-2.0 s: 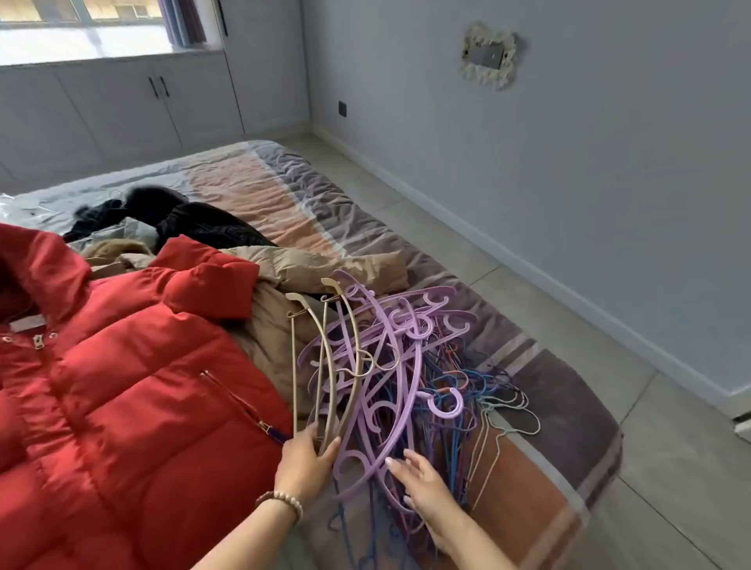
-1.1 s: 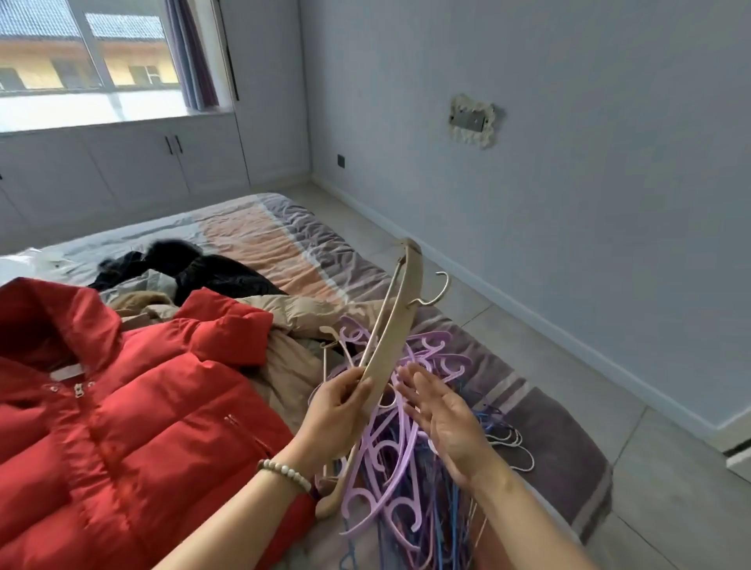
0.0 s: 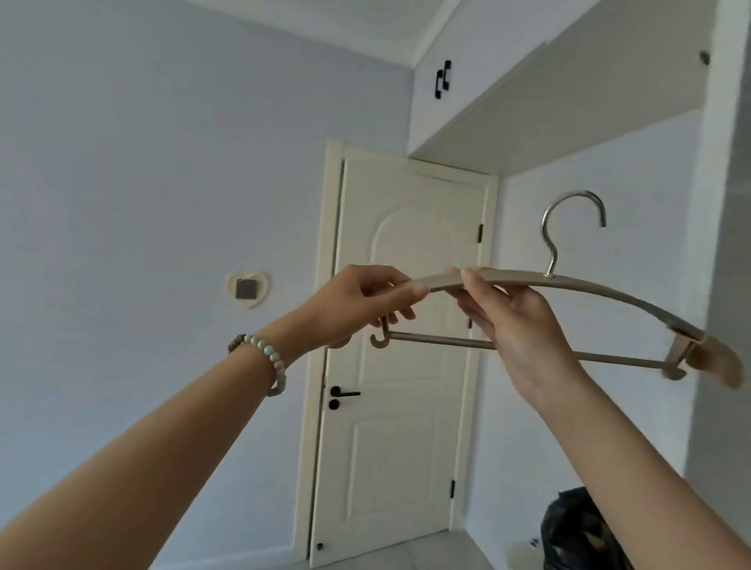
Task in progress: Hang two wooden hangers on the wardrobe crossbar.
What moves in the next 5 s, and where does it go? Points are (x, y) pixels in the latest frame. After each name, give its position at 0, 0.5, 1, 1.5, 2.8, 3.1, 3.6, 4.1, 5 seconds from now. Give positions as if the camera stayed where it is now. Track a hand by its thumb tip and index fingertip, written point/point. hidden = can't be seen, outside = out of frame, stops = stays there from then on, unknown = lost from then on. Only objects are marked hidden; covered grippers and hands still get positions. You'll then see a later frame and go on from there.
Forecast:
wooden hanger with metal hook: (546, 303) outside outside outside outside stops
left hand: (425, 287)/(421, 298) outside outside outside outside (616, 266)/(579, 222) (139, 512)/(108, 461) outside outside
right hand: (463, 274)/(449, 275) outside outside outside outside (653, 253)/(664, 212) (192, 470)/(219, 421) outside outside

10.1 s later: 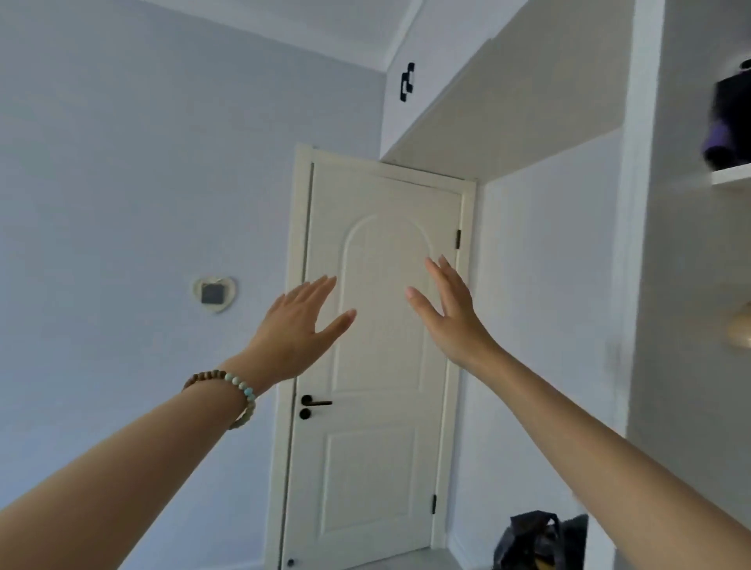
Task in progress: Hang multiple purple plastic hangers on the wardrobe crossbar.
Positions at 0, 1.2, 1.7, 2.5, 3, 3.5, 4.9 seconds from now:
purple plastic hanger: hidden outside outside outside (76, 425) (507, 323) outside
left hand: (354, 309)/(335, 271) outside outside outside outside (364, 289)/(377, 320) outside
right hand: (407, 285)/(426, 254) outside outside outside outside (406, 273)/(399, 273) outside

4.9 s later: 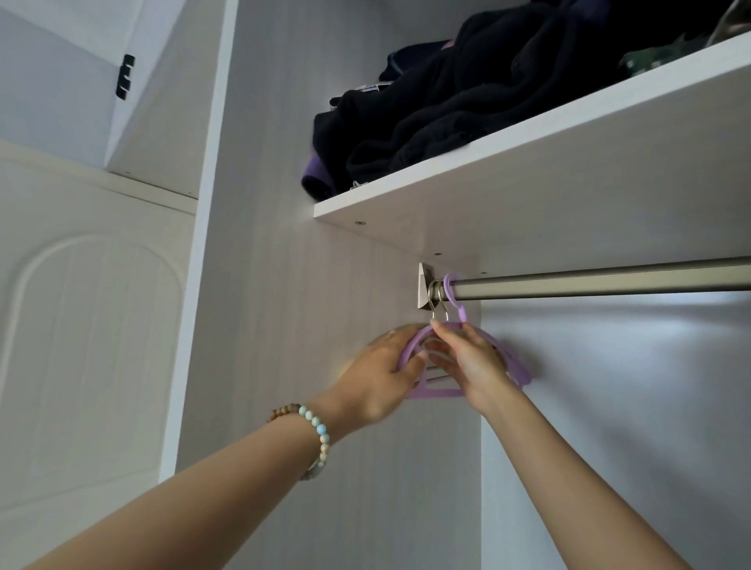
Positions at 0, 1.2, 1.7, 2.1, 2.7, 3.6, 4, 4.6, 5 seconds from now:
left hand: (429, 349)/(433, 323) outside unknown
right hand: (428, 324)/(436, 323) outside/(37, 244) unknown

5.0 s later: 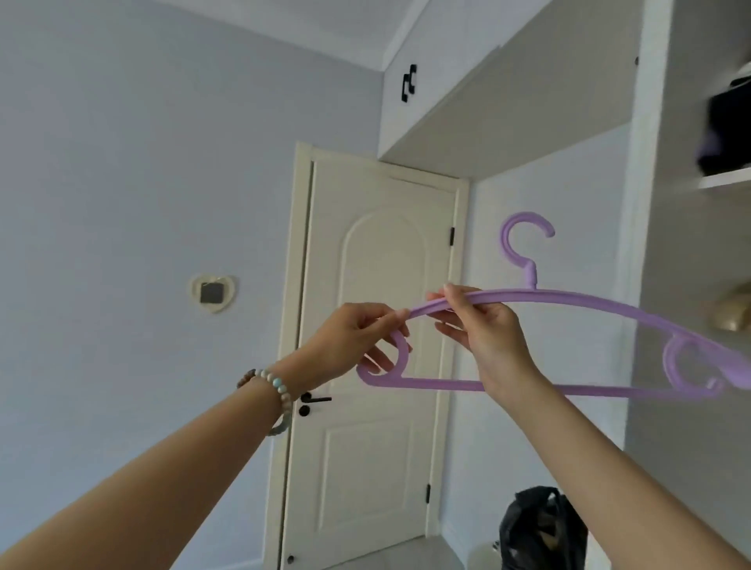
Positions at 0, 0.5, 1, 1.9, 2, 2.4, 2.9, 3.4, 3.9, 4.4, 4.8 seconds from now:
purple plastic hanger: (534, 329) outside outside outside outside outside stops
left hand: (404, 311)/(407, 338) (742, 279)/(730, 308) outside outside outside (697, 241)/(680, 211) (242, 360)/(226, 325) outside outside outside outside
right hand: (446, 286)/(436, 293) outside outside outside outside (711, 243)/(738, 207) (295, 342)/(321, 304) outside outside outside outside

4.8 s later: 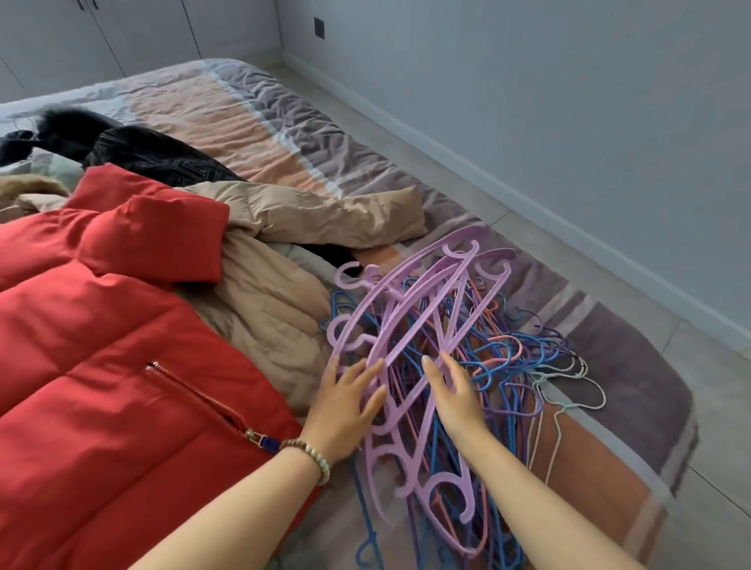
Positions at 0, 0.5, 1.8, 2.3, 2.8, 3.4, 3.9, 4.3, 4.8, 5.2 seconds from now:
purple plastic hanger: (405, 311) (393, 331) hidden hidden hidden hidden hidden hidden hidden hidden
left hand: (386, 385)/(385, 358) (348, 372)/(350, 380) unknown
right hand: (424, 357)/(437, 348) (395, 371)/(394, 375) unknown

